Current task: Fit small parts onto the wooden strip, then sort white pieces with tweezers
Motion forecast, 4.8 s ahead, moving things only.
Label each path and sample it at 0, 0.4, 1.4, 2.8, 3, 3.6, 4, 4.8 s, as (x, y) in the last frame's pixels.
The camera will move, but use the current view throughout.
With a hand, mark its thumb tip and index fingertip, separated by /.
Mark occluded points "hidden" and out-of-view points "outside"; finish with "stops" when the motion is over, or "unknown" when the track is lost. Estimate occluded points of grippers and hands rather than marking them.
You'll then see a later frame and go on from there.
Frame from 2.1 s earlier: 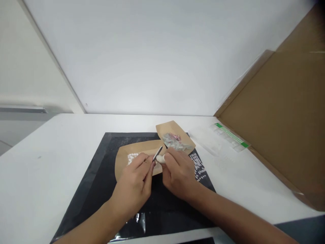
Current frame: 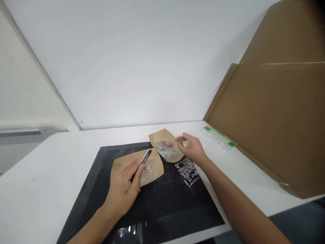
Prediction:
left hand: (143, 167)/(147, 172) (144, 167)/(147, 173) (143, 168)/(145, 177) (141, 166)/(142, 173) (141, 166)/(143, 169) (141, 167)/(144, 172) (141, 167)/(142, 173) (141, 166)/(145, 164)
right hand: (180, 143)/(178, 142) (176, 138)/(177, 138) (172, 155)/(171, 149) (176, 146)/(181, 145) (179, 143)/(184, 144) (189, 150)/(178, 140) (197, 156)/(180, 151) (179, 162)/(177, 154)

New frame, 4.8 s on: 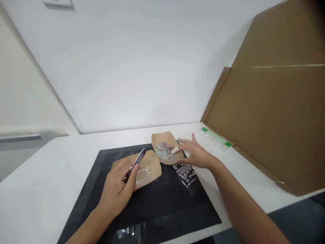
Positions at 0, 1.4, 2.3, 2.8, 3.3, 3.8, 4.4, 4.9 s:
curved black nail file: (137, 163) (136, 164) (138, 163) (139, 164) (139, 164) (143, 167) stops
left hand: (138, 167)/(142, 165) (137, 168)/(140, 171) (138, 168)/(141, 174) (138, 168)/(140, 176) (139, 169)/(142, 176) (143, 171)/(149, 170) (145, 173)/(152, 174) (144, 172)/(149, 178)
right hand: (176, 163)/(174, 155) (175, 148)/(178, 147) (173, 166)/(171, 161) (173, 157)/(173, 154) (169, 154)/(170, 150) (157, 164)/(157, 163) (157, 163)/(158, 168) (154, 162)/(157, 168)

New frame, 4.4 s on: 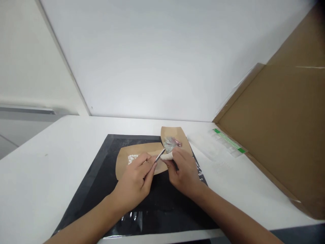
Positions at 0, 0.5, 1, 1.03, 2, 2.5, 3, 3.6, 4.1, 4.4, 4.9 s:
curved black nail file: (156, 159) (155, 160) (152, 160) stops
left hand: (155, 164)/(162, 167) (154, 164)/(159, 170) (153, 163)/(160, 161) (153, 163)/(159, 161) (152, 162)/(156, 161) (153, 161)/(157, 163) (154, 161)/(158, 161) (153, 162)/(156, 163) (154, 162)/(158, 160) stops
right hand: (167, 157)/(168, 162) (165, 155)/(167, 162) (181, 139)/(184, 140) (181, 139)/(184, 140) (184, 138)/(186, 141) (175, 159)/(175, 154) (180, 147)/(178, 144) (181, 144)/(180, 141) (182, 142)/(185, 144) (181, 143)/(187, 147) (183, 142)/(184, 143)

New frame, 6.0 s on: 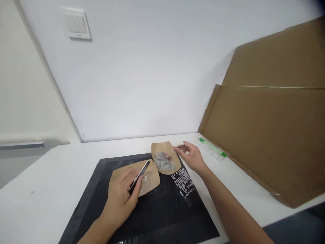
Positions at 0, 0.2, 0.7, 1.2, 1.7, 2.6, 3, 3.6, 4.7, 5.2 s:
curved black nail file: (141, 175) (140, 175) (140, 175) (138, 167) (133, 190) stops
left hand: (142, 177)/(145, 177) (141, 177)/(145, 177) (141, 177)/(145, 175) (138, 172)/(140, 163) (133, 169)/(136, 169) (128, 166)/(133, 160) (132, 168)/(133, 169) (126, 166)/(128, 152) (137, 151)/(145, 145) (105, 152)/(109, 151)
right hand: (175, 147)/(176, 149) (176, 147)/(177, 150) (188, 142)/(187, 155) unknown

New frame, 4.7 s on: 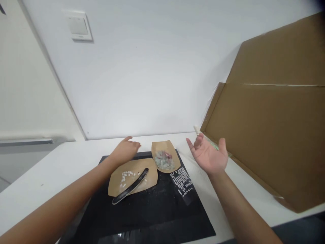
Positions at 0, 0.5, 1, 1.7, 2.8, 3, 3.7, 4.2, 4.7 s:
left hand: (137, 149)/(145, 144) (107, 150)/(111, 149) (106, 160)/(112, 158) (104, 161)/(119, 154) (112, 168)/(122, 165) (112, 169)/(122, 164) (112, 169)/(122, 163) (113, 173)/(120, 172) (111, 170)/(121, 160)
right hand: (223, 139)/(193, 132) (208, 139)/(183, 139) (185, 150)/(170, 149) (167, 159)/(169, 158) (165, 159)/(165, 157) (165, 157)/(165, 154) (169, 153)/(171, 155) (177, 146)/(179, 154) (173, 154)/(179, 156)

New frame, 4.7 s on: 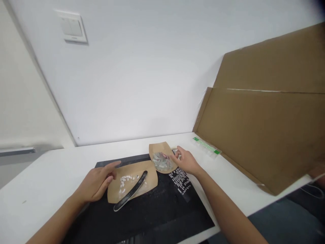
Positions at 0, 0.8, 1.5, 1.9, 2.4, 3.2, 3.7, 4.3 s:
left hand: (109, 175)/(119, 164) (111, 173)/(120, 166) (110, 172)/(118, 163) (106, 175)/(114, 164) (105, 174)/(114, 164) (105, 173)/(112, 163) (105, 170)/(111, 159) (110, 176)/(115, 160)
right hand: (171, 155)/(176, 156) (172, 154)/(172, 155) (167, 156)/(161, 149) (164, 166)/(161, 157) (165, 156)/(169, 151) (165, 150)/(166, 147) (167, 146)/(168, 146) (160, 161)/(163, 154)

